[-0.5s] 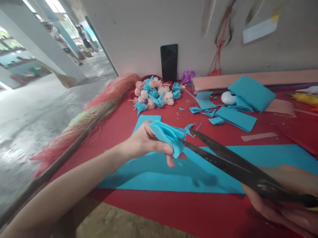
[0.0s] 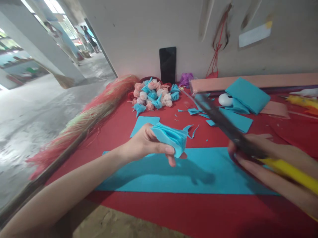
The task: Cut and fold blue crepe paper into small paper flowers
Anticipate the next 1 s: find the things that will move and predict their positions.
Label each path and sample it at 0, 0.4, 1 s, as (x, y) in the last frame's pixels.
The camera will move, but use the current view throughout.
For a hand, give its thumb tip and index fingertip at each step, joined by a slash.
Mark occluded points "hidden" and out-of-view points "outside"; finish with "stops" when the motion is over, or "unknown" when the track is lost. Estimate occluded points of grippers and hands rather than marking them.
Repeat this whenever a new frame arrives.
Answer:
scissors with red and yellow handles: (243, 144) (210, 153) (266, 155)
stack of blue crepe paper petals: (170, 138) (175, 128) (217, 152)
left hand: (178, 152)/(177, 158) (184, 135)/(172, 144) (242, 166)/(245, 172)
right hand: (230, 155)/(224, 149) (226, 162)/(215, 146) (232, 169)/(244, 198)

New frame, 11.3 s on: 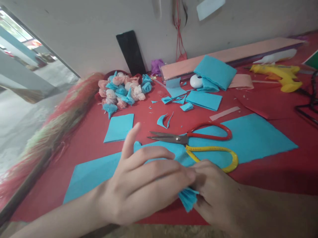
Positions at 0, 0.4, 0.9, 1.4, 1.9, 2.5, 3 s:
scissors with red and yellow handles: (183, 139) (183, 139) (183, 139) (177, 140) (196, 134) (200, 134) (206, 133)
stack of blue crepe paper petals: (188, 196) (171, 176) (162, 171) (182, 174) (204, 165) (158, 130) (134, 134)
left hand: (173, 186)/(192, 179) (166, 180)/(167, 181) (155, 188)/(151, 197) (130, 181)/(142, 164) (132, 182)/(142, 162) (121, 156)/(129, 149) (121, 156)/(127, 157)
right hand: (177, 187)/(170, 191) (174, 184)/(191, 201) (160, 159)/(165, 170) (174, 165)/(173, 168) (202, 153)/(192, 157) (160, 119)/(168, 133) (128, 131)/(139, 134)

